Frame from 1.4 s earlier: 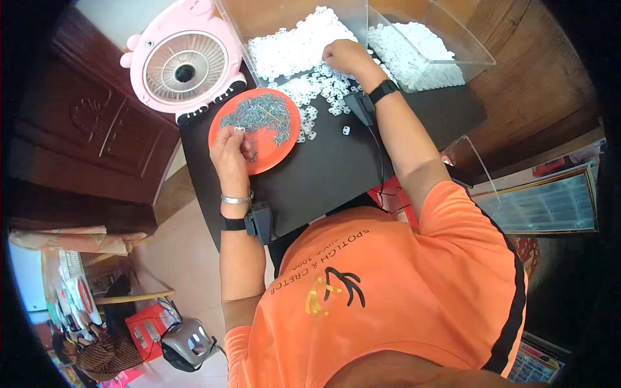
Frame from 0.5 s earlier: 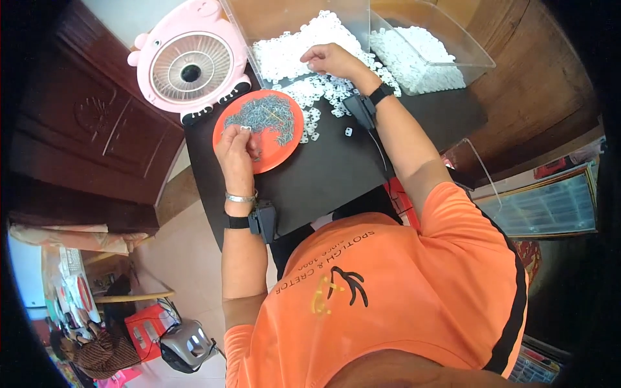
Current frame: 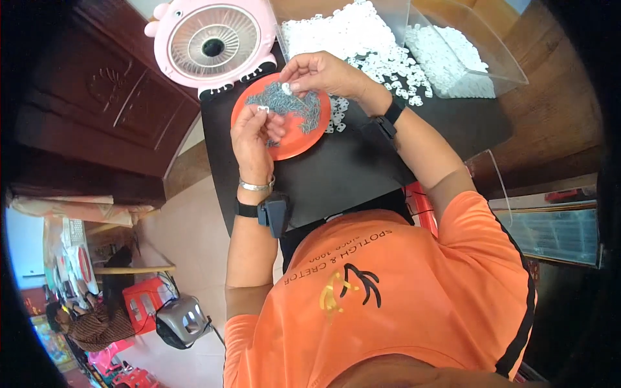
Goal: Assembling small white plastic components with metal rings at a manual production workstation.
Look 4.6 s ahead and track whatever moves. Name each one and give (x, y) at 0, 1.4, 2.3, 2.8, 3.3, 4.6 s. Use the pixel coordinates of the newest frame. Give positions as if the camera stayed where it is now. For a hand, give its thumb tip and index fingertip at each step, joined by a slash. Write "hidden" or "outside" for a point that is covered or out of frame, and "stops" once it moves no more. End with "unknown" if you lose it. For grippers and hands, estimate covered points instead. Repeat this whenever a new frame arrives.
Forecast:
white plastic buckle base: (263, 109) (273, 113) (267, 112) (272, 113) (272, 114) (297, 31)
white plastic cap with holes: (286, 88) (273, 103) (268, 108) (273, 111) (273, 113) (299, 30)
left hand: (260, 111)/(270, 114) (272, 115)/(277, 124) (263, 114)/(272, 119) (266, 112)/(278, 118) (262, 114)/(274, 120) (237, 111)/(248, 114)
right hand: (292, 87)/(282, 83) (278, 101)/(269, 99) (276, 118)/(266, 105) (272, 120)/(264, 110) (271, 121)/(268, 116) (296, 44)/(294, 24)

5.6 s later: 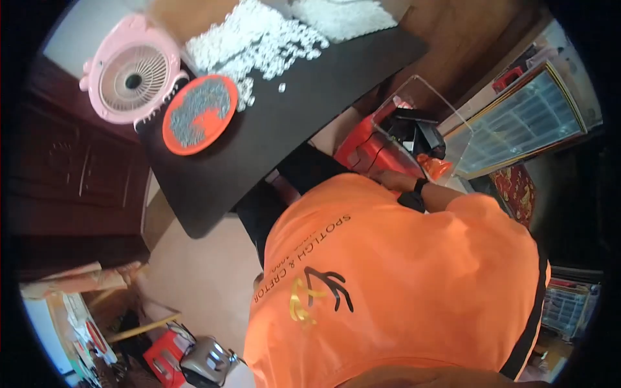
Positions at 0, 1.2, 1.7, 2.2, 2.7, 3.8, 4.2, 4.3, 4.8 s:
left hand: (255, 294)/(259, 293) (238, 264)/(247, 260) (199, 267)/(218, 249) outside (100, 167)/(124, 144) (158, 121)/(172, 118) (158, 136)/(167, 133) (161, 132)/(170, 131) (174, 132)/(184, 132)
right hand: (378, 190)/(374, 186) (373, 190)/(369, 189) (347, 157)/(342, 157) (302, 224)/(294, 224) (324, 135)/(322, 132) (324, 113)/(316, 108) (219, 82)/(217, 78) (214, 87)/(213, 85) (257, 85)/(253, 77)

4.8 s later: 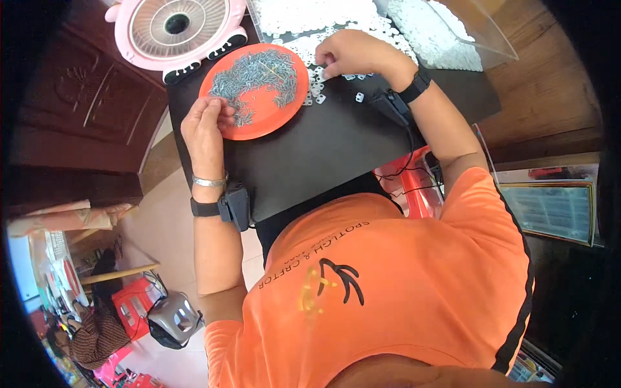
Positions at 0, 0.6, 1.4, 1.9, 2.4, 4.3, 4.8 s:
white plastic buckle base: hidden hidden (221, 85) (222, 88) (194, 91) (229, 89) (233, 90)
left hand: (215, 101)/(226, 104) (207, 90)/(223, 92) (218, 86)/(223, 89) (219, 89)/(225, 94) (195, 91)/(201, 94) (230, 92)/(235, 98) (233, 92)/(237, 101)
right hand: (329, 74)/(326, 62) (306, 53)/(308, 50) (232, 89)/(221, 81) (231, 89)/(221, 83) (257, 95)/(255, 92) (238, 82)/(230, 79) (238, 85)/(229, 83)

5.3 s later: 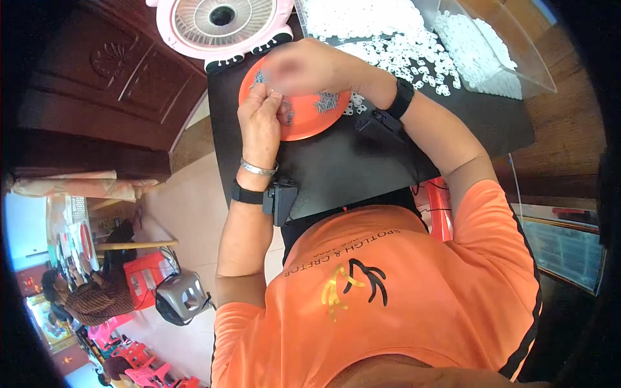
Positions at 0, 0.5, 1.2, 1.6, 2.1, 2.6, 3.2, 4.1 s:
white plastic cap with holes: hidden hidden hidden hidden hidden hidden (351, 47) (280, 83)
left hand: (278, 91)/(281, 101) (274, 95)/(281, 101) (261, 89)/(266, 95) (265, 89)/(269, 94) (268, 89)/(273, 96) (269, 88)/(273, 95) (271, 89)/(275, 96) (267, 84)/(273, 86)
right hand: (282, 87)/(274, 84) (283, 88)/(272, 85) (340, 21)/(336, 17) (361, 54)/(358, 48) (355, 39)/(355, 39) (359, 48)/(355, 44) (352, 49)/(349, 42) (287, 87)/(278, 81)

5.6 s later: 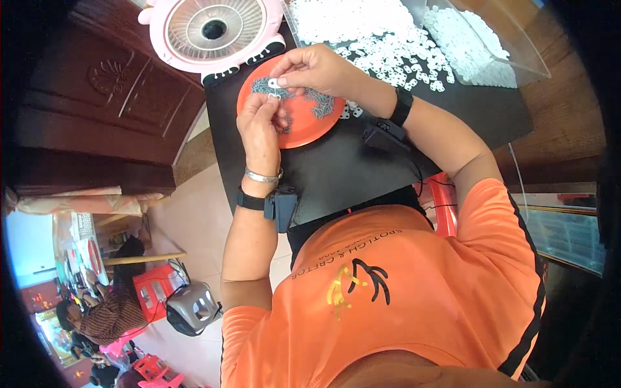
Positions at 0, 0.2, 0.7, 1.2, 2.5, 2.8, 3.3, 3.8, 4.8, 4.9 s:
white plastic cap with holes: (274, 83) (274, 84) (274, 84) (273, 93) (278, 98) (279, 99) (277, 103) hidden hidden hidden
left hand: (273, 97)/(278, 104) (273, 98)/(278, 104) (274, 99)/(279, 104) (272, 99)/(278, 105) (266, 98)/(280, 104) (268, 98)/(282, 106) (267, 100)/(284, 107) (304, 96)/(305, 96) (294, 79)/(301, 82) (294, 80)/(298, 80)
right hand: (280, 82)/(273, 79) (280, 83)/(273, 81) (280, 83)/(273, 81) (279, 92)/(272, 89) (278, 111)/(272, 101) (277, 109)/(276, 102) (277, 111)/(279, 102) (296, 93)/(291, 90) (299, 79)/(283, 68) (298, 81)/(282, 70)

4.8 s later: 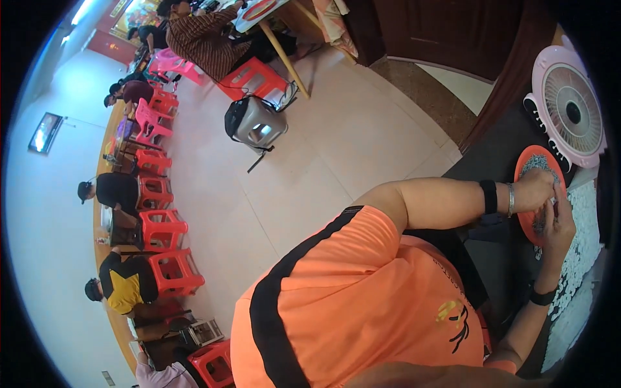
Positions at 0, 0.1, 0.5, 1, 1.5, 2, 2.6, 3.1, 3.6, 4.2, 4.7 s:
left hand: (550, 194)/(547, 199) (549, 194)/(547, 195) (549, 198)/(546, 200) (549, 204)/(549, 200) (554, 199)/(553, 202) (550, 201)/(548, 203) (549, 201)/(546, 203) (552, 197)/(550, 199) (547, 180)/(546, 188) stops

